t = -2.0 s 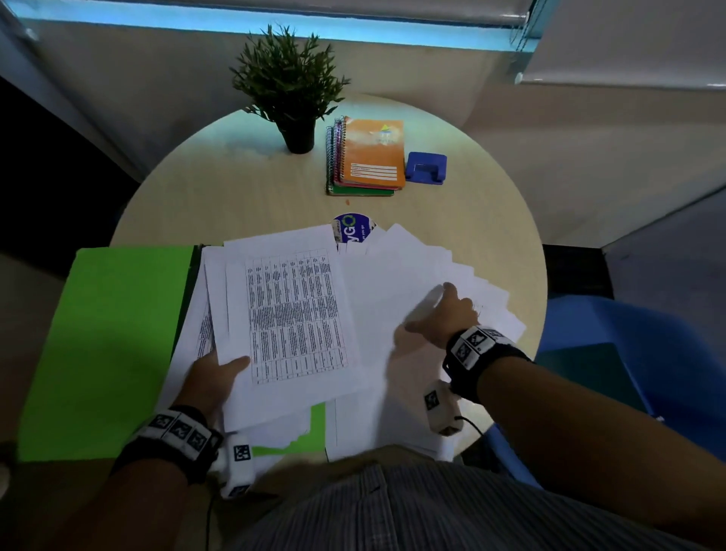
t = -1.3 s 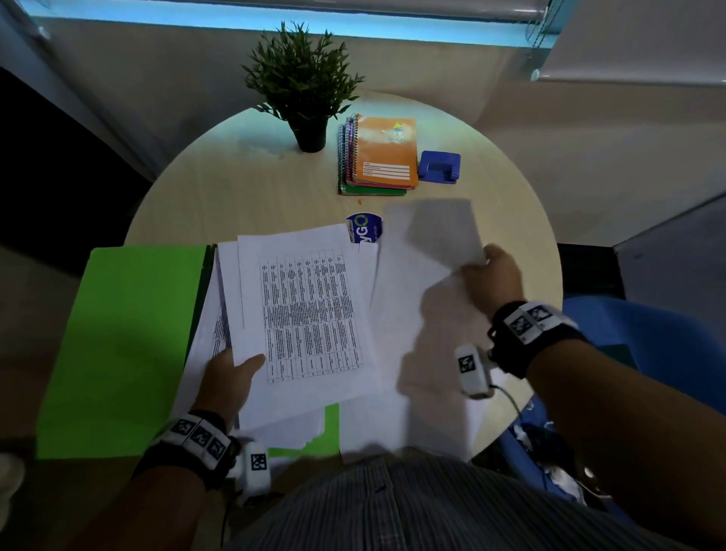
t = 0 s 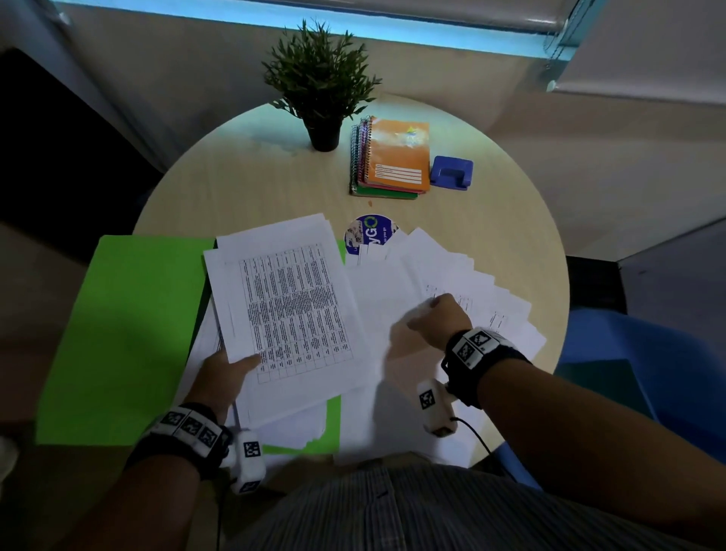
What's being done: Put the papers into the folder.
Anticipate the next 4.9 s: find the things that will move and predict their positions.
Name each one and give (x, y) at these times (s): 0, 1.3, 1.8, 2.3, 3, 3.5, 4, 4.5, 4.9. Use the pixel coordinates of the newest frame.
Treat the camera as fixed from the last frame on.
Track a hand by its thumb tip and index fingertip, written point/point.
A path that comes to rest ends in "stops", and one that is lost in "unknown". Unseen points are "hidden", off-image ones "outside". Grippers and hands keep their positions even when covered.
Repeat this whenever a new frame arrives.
stack of printed papers: (290, 316) (294, 313) (334, 305) (373, 351) (399, 235) (441, 255) (424, 248) (312, 320) (306, 320)
printed paper sheet: (391, 347) (380, 326) (482, 223) (367, 349) hidden hidden hidden hidden hidden
printed paper sheet: hidden hidden (451, 378) (451, 378) (451, 378) (451, 378) (451, 378) (430, 347) (421, 345)
left hand: (260, 357)/(257, 346) (262, 354)/(257, 346) (291, 344)/(290, 333) (313, 321)/(332, 333) (358, 289)/(354, 279) (375, 267)/(350, 236) (344, 256)/(352, 246) (257, 310)/(256, 306) (255, 319)/(256, 313)
right hand: (408, 323)/(428, 314) (398, 313)/(402, 294) (531, 201)/(535, 205) (439, 367)/(414, 361) (451, 270)/(454, 251) (477, 280)/(477, 245) (468, 248)/(461, 228) (467, 307)/(471, 314) (453, 309)/(477, 306)

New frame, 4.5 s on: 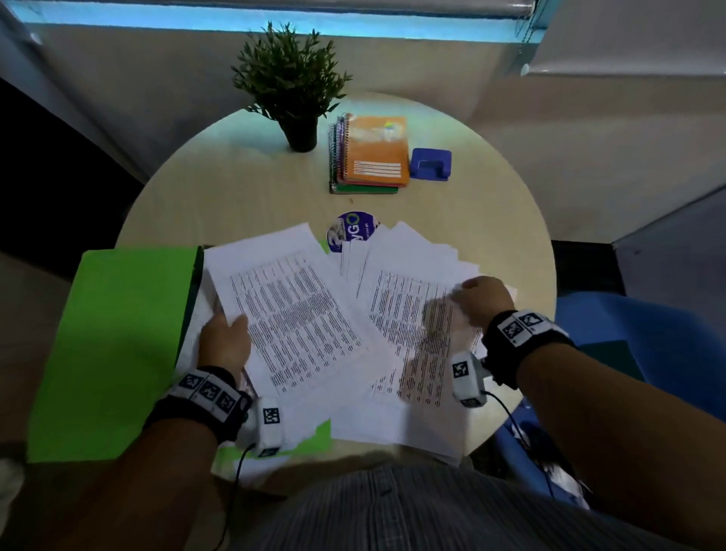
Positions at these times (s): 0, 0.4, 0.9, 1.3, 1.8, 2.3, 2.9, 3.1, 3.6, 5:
stack of printed papers: (297, 320) (291, 321) (293, 324) (289, 285) (385, 276) (390, 249) (415, 266) (419, 213) (423, 230) (263, 329)
printed paper sheet: (411, 339) (403, 337) (406, 331) (428, 311) (442, 343) (478, 300) hidden hidden hidden hidden
left hand: (239, 314)/(240, 311) (238, 324)/(241, 317) (240, 327)/(249, 323) (253, 299)/(259, 297) (384, 340)/(394, 335) (345, 244)/(311, 198) (373, 230)/(354, 234) (367, 210)/(343, 190) (368, 246)/(346, 213) (161, 412)/(150, 400)
right hand: (453, 297)/(456, 304) (439, 301)/(464, 295) (447, 300)/(460, 302) (487, 290)/(482, 291) (454, 295)/(469, 308) (468, 251)/(465, 233) (463, 248)/(456, 249) (460, 229)/(461, 212) (452, 259)/(447, 254) (323, 312)/(315, 310)

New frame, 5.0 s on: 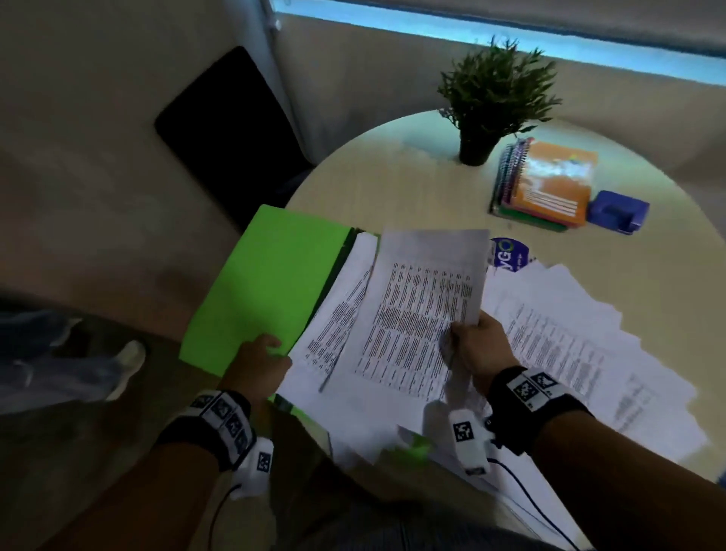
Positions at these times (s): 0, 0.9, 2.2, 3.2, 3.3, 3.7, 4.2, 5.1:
stack of printed papers: (411, 327) (383, 323) (413, 325) stops
stack of printed papers: (550, 358) (550, 358) (584, 403) (601, 420) (601, 423) (597, 410) (621, 379) outside
left hand: (290, 363)/(281, 348) (282, 381)/(295, 350) (524, 360)/(507, 358) (526, 355)/(528, 364) (529, 360)/(531, 371) (501, 333)/(498, 307) (557, 323)/(553, 309) (584, 261)/(581, 230)
right hand: (459, 330)/(453, 325) (426, 328)/(430, 331) (608, 394)/(639, 386) (621, 395)/(625, 388) (619, 407)/(619, 398) (628, 399)/(630, 390) (632, 353)/(636, 340) outside

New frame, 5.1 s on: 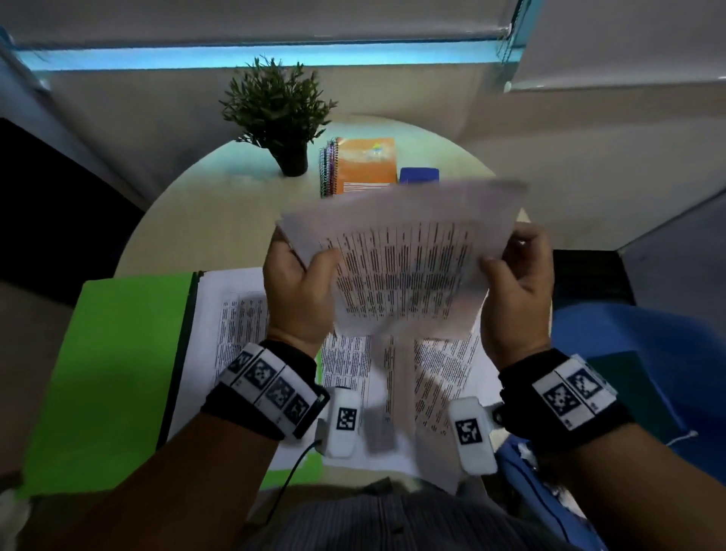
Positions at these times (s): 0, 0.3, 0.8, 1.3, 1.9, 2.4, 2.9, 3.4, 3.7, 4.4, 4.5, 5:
stack of printed papers: (403, 261) (399, 276) (385, 243) hidden hidden (233, 350) stops
stack of printed papers: hidden hidden hidden hidden hidden (360, 365) (359, 364) (360, 358) (368, 360) (405, 304) (397, 291) (289, 346)
left hand: (333, 248)/(324, 222) (333, 272)/(342, 270) (242, 361)/(246, 362) unknown
right hand: (482, 258)/(496, 239) (461, 288)/(457, 267) (443, 243)/(428, 227) unknown

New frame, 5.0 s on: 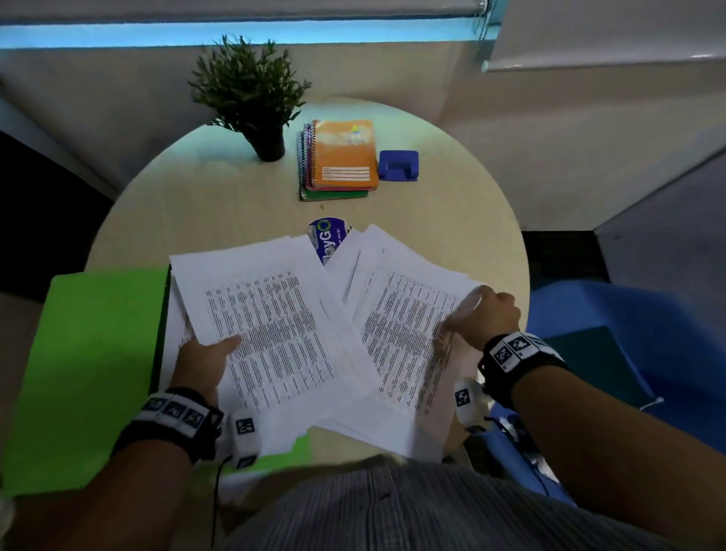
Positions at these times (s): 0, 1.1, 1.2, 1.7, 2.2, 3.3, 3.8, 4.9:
stack of printed papers: (272, 335) (244, 323) (248, 317) (285, 290) (353, 326) (356, 230) (276, 283) (265, 342)
printed paper sheets: (406, 339) (418, 330) (423, 328) (405, 336) (362, 322) hidden hidden hidden
printed paper sheets: hidden hidden hidden hidden hidden (385, 356) (402, 355) (405, 334)
left hand: (241, 336)/(229, 325) (214, 323)/(188, 319) (220, 316)/(199, 307) (259, 286)/(256, 273) (330, 318)/(322, 317) (296, 233)/(288, 221) (225, 262)/(221, 252) (219, 340)/(215, 339)
right hand: (444, 325)/(474, 304) (486, 293)/(477, 282) (491, 298)/(480, 279) (462, 284)/(446, 273) (407, 279)/(419, 264) (405, 249)/(401, 215) (430, 303)/(454, 282) (467, 274)/(459, 274)

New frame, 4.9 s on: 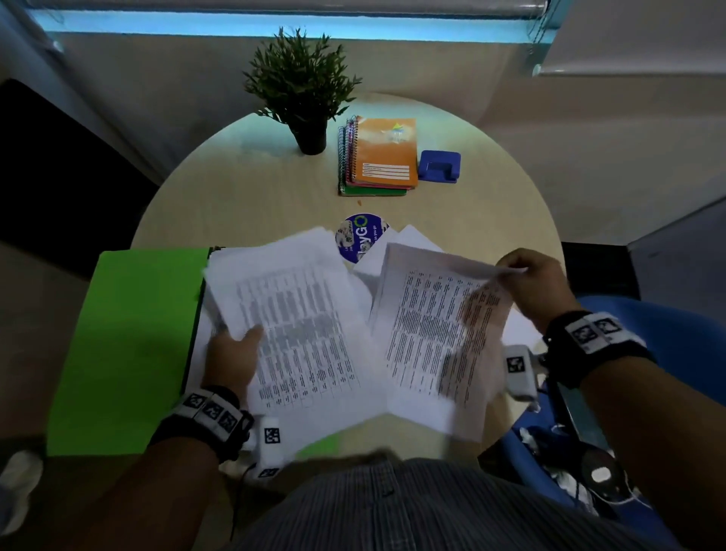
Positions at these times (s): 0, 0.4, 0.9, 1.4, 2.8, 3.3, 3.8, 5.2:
stack of printed papers: (295, 332) (246, 221) (402, 320) (408, 151) (421, 240) (412, 252) hidden (267, 340)
printed paper sheets: (440, 335) (456, 347) (421, 335) hidden hidden hidden hidden hidden
left hand: (256, 326)/(251, 325) (223, 235)/(213, 229) (354, 267)/(353, 267) (347, 177)/(349, 167) (350, 233)/(342, 202) (308, 308)/(314, 304) unknown
right hand: (507, 280)/(499, 280) (517, 255)/(515, 253) (472, 268)/(464, 255) (480, 187)/(481, 162) (479, 264)/(472, 245) (463, 284)/(449, 266) unknown

